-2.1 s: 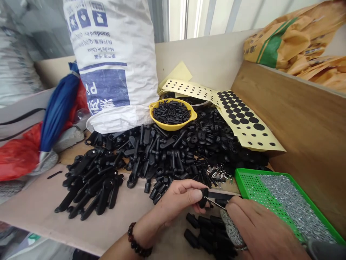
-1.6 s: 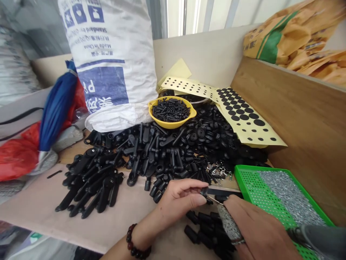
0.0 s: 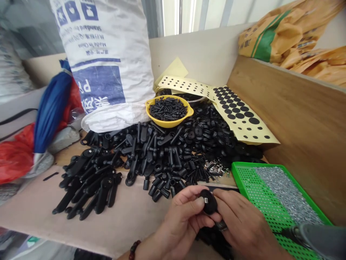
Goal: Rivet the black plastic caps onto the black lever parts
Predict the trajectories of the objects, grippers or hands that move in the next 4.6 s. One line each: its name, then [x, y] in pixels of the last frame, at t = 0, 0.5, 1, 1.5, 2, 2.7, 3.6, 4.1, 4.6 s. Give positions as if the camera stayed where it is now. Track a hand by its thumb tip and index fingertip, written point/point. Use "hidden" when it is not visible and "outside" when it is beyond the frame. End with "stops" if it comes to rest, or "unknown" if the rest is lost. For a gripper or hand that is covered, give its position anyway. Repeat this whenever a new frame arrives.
black plastic lever with round head: [208, 201] [202, 199] [206, 203] [206, 211] [207, 223] [194, 240] outside outside outside
left hand: [209, 200]/[209, 192] [202, 197]/[203, 190] [207, 201]/[208, 196] [203, 208]/[205, 202] [205, 225]/[209, 213] [193, 247]/[193, 227] outside/[192, 259] outside/[192, 256] outside/[194, 254]
right hand: [225, 210]/[209, 200] [223, 210]/[208, 198] [228, 211]/[213, 203] [225, 220]/[212, 219] [221, 228]/[220, 238] [217, 248]/[202, 248] outside outside outside/[193, 252]

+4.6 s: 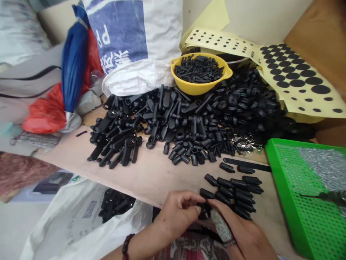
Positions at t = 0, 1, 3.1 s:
black plastic lever with round head: [204, 211] [225, 200] [238, 183]
left hand: [206, 212]/[208, 205] [228, 206]/[229, 194] [245, 179]/[247, 182]
right hand: [232, 233]/[208, 204] [232, 202]/[226, 205] [248, 191]/[241, 186]

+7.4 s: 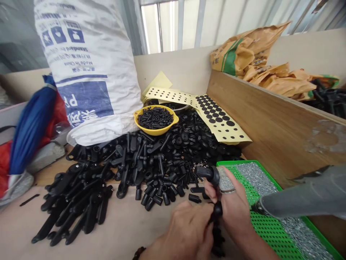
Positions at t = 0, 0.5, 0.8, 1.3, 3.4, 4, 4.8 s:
black plastic lever with round head: [216, 212] [192, 197] [199, 200] [202, 203] [214, 187] [222, 181] [223, 180]
black plastic cap with stem: [209, 174] [206, 194] [211, 194] [214, 197] hidden hidden hidden
grey electric screwdriver: [308, 198] [308, 198] [308, 198] [308, 198] outside [294, 130] [283, 137]
left hand: [207, 223]/[220, 222] [197, 213]/[197, 182] [202, 218]/[202, 186] [205, 217]/[208, 194] [222, 180]/[224, 182] [230, 179]/[229, 183] [231, 180]/[231, 184]
right hand: [213, 173]/[211, 185] [215, 196]/[211, 199] [215, 196]/[212, 198] [212, 198]/[212, 201] [290, 207]/[284, 189] [245, 145]/[249, 141] [242, 149]/[246, 147]

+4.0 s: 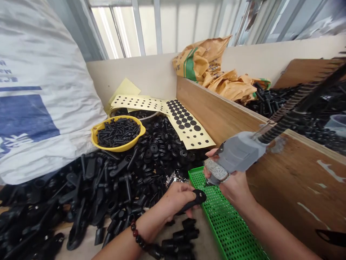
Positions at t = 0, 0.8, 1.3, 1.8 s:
grey electric screwdriver: [239, 154] [236, 159] [236, 159] [241, 161]

